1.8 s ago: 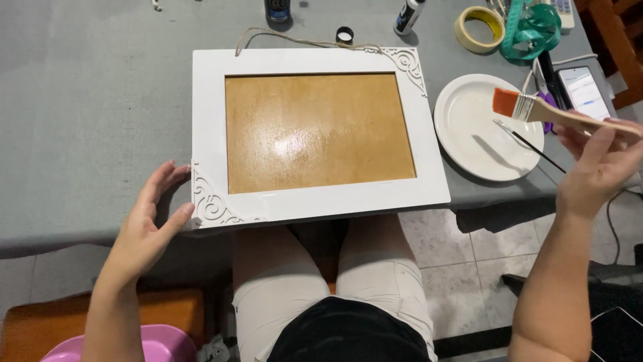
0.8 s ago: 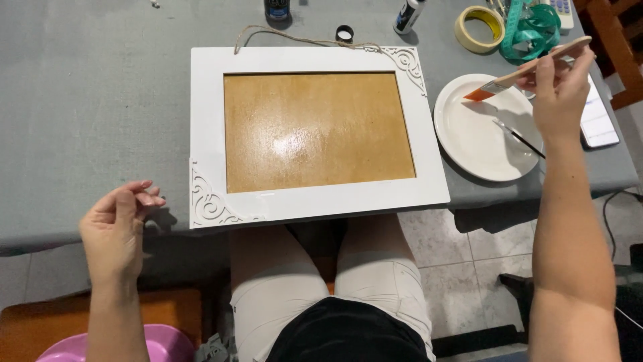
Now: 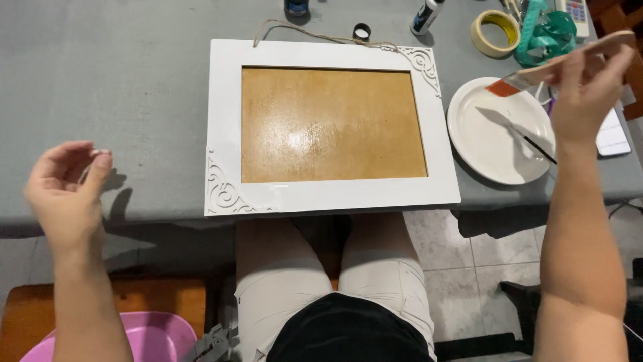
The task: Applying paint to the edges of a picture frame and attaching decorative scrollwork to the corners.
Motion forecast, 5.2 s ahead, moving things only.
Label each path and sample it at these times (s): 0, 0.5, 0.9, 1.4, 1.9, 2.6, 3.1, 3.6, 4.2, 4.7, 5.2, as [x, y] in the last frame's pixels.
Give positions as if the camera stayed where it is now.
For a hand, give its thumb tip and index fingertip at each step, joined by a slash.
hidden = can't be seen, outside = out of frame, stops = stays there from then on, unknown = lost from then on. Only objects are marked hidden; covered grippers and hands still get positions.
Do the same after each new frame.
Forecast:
wide wooden paintbrush with orange bristles: [558, 65] [564, 71] [404, 92] [283, 172] [265, 189] [264, 182] [259, 162] [259, 146] [256, 137] [253, 129] [258, 138]
left hand: [107, 153]/[87, 147] outside/[49, 186] outside/[50, 121] outside/[56, 126] outside/[53, 125] outside/[51, 125] outside/[50, 126] stops
right hand: [575, 47]/[587, 45] [582, 64]/[579, 75] [417, 78]/[418, 81] [298, 158]/[319, 154] [276, 177]/[300, 173] [277, 172]/[297, 167] [271, 147]/[289, 141] [268, 126]/[282, 117] [263, 117]/[278, 110] [259, 107]/[275, 102] [266, 118]/[280, 111]

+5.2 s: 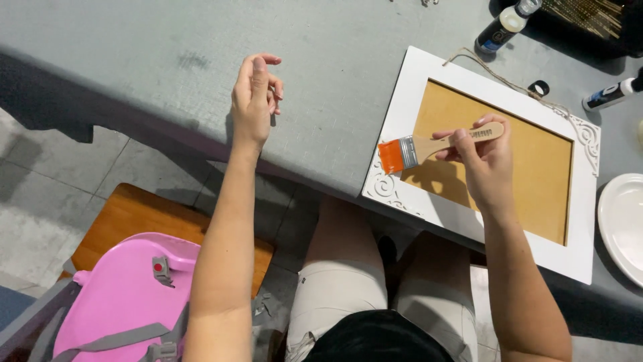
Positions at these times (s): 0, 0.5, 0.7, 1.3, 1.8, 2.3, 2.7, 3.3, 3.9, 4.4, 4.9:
wide wooden paintbrush with orange bristles: [439, 145] [439, 162] [442, 169] [443, 179] [452, 180] [452, 187] [449, 190] [467, 216] [412, 256] [419, 260] [424, 258]
left hand: [259, 61]/[280, 65] [260, 62]/[274, 59] [261, 62]/[273, 59] [258, 62]/[269, 57] stops
right hand: [460, 131]/[477, 130] [460, 149]/[476, 148] [466, 156]/[483, 153] [466, 171]/[486, 169] [474, 170]/[494, 173] [474, 177]/[496, 176] [470, 180]/[490, 178] [489, 238]/[482, 232] [402, 265]/[403, 269] [406, 270]/[409, 274] [417, 266]/[415, 271]

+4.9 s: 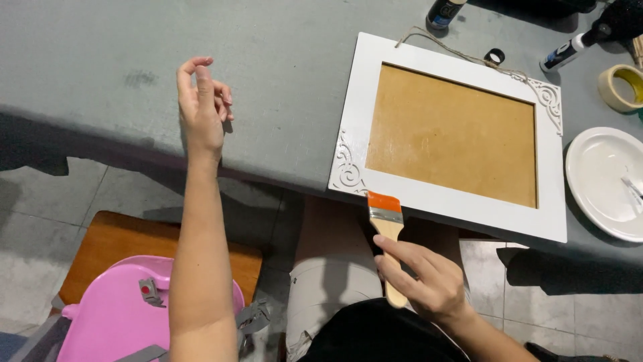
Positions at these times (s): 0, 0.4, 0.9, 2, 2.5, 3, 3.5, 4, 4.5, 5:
wide wooden paintbrush with orange bristles: [390, 246] [390, 253] [497, 249] outside outside outside [517, 224] [411, 257] [385, 262] [370, 261]
left hand: [198, 70]/[212, 64] [233, 80]/[222, 73] [199, 74]/[205, 122] [171, 80]/[193, 119] [171, 78]/[197, 112] [178, 75]/[202, 107] [216, 74]/[213, 76] [218, 75]/[221, 78] stops
right hand: [384, 255]/[382, 260] [384, 263]/[382, 266] [482, 267]/[497, 267] outside outside outside [549, 225]/[552, 221] [408, 267]/[419, 264] [370, 271]/[373, 266] [353, 272]/[355, 265]

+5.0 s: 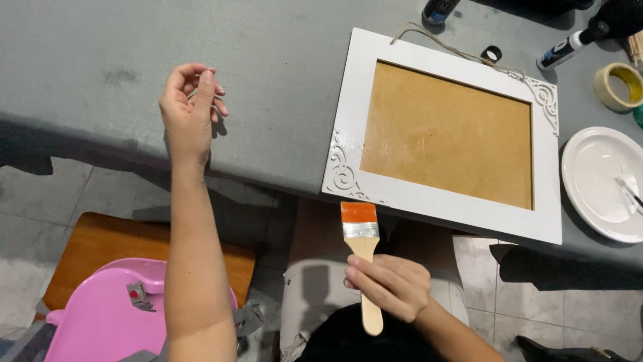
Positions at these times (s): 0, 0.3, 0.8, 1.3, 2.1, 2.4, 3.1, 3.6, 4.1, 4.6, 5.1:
wide wooden paintbrush with orange bristles: [365, 264] [362, 251] [359, 240] [357, 235] [358, 218] [355, 201] [341, 182] [337, 174] [349, 229] [359, 242] [382, 243]
left hand: [207, 72]/[212, 74] [208, 72]/[212, 75] [208, 72]/[213, 75] [209, 74]/[214, 77] [181, 72]/[211, 121] [154, 78]/[196, 127] [158, 77]/[202, 117] [159, 78]/[203, 118] [161, 78]/[198, 118] stops
right hand: [347, 275]/[349, 269] [345, 258]/[346, 254] [345, 247]/[347, 242] [342, 249]/[343, 240] [342, 240]/[343, 218] [344, 225]/[344, 201] [329, 203]/[326, 181] [324, 196]/[322, 172] [344, 257]/[339, 227] [354, 266]/[351, 242] [375, 265]/[381, 255]

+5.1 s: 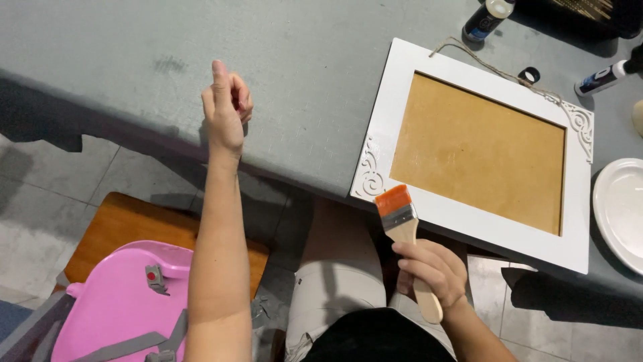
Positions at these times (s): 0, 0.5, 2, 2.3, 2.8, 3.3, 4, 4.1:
wide wooden paintbrush with orange bristles: [409, 250] [386, 252] [414, 262] [414, 265] [473, 181] [377, 98] [383, 97] [384, 96]
right hand: [401, 272]/[407, 262] [383, 272]/[378, 266] [419, 260]/[414, 265] [416, 263]/[411, 266] [489, 190]/[481, 182] [381, 90]/[375, 88] [382, 88]/[382, 89] [382, 88]/[383, 88]

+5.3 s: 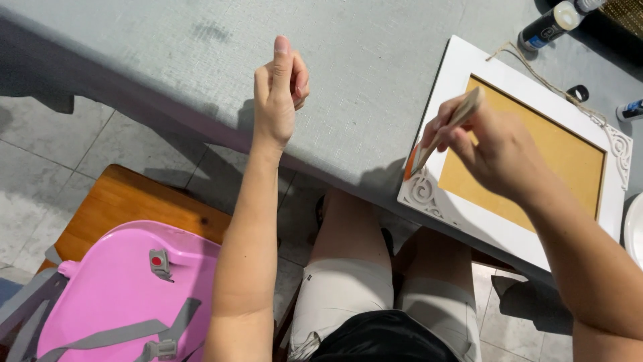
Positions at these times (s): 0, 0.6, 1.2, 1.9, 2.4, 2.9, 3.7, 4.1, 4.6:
wide wooden paintbrush with orange bristles: [442, 135] [426, 160] [443, 145] [456, 112] [491, 102] [491, 107] [497, 132] [493, 137] [506, 143]
right hand: [442, 131]/[440, 123] [423, 160]/[426, 156] [441, 144]/[442, 133] [461, 101]/[455, 100] [502, 83]/[485, 78] [506, 91]/[473, 103] [507, 121]/[492, 116] [507, 124]/[486, 124] [522, 129]/[503, 128]

